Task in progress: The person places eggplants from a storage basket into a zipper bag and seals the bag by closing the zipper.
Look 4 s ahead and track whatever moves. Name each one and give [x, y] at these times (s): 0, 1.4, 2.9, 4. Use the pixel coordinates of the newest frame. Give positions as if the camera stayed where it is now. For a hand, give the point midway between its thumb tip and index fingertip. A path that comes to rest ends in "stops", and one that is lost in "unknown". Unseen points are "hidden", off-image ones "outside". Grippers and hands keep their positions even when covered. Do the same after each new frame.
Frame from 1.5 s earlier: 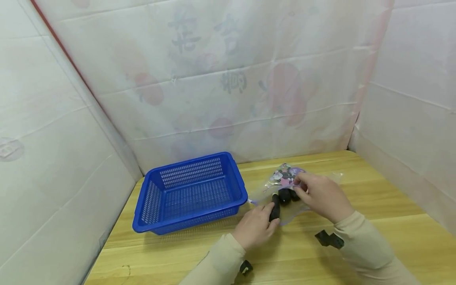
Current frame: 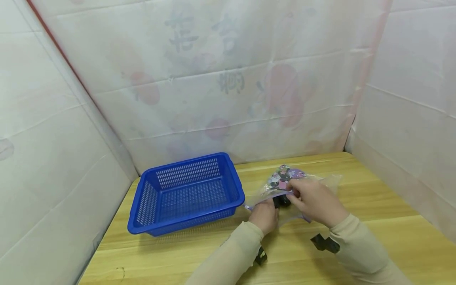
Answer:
dark eggplant with green stem: [276, 199] [276, 198] [291, 204] [289, 205]
clear zipper bag with cartoon print: [288, 189] [289, 192] [302, 196] [300, 199]
left hand: [282, 208] [271, 215] [277, 214] [280, 211]
right hand: [296, 195] [305, 189] [328, 188] [328, 177]

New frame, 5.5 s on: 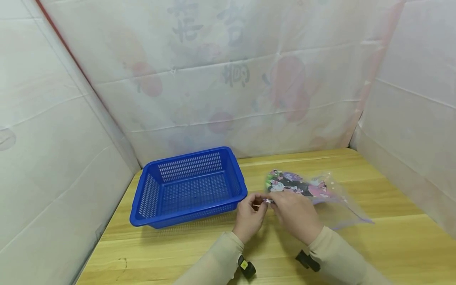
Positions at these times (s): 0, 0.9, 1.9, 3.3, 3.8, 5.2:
clear zipper bag with cartoon print: [308, 194] [313, 197] [296, 188] [289, 189] [287, 188] [283, 182]
left hand: [276, 201] [278, 198] [261, 185] [285, 207] [279, 200] [275, 199]
right hand: [277, 203] [279, 201] [288, 195] [294, 203] [292, 198] [309, 177]

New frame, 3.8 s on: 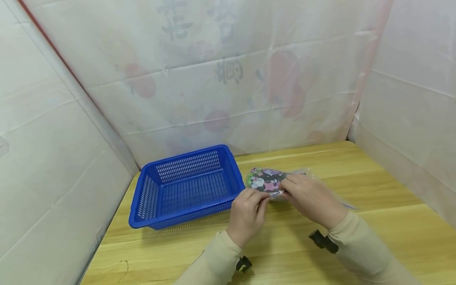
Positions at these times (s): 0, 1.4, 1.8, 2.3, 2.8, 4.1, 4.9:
clear zipper bag with cartoon print: [284, 184] [280, 179] [277, 177] [278, 174] [279, 173] [282, 176] [286, 185]
left hand: [276, 197] [272, 196] [269, 194] [268, 194] [269, 195] [271, 196] [279, 214]
right hand: [289, 195] [305, 173] [311, 167] [321, 161] [332, 154] [335, 162] [343, 179]

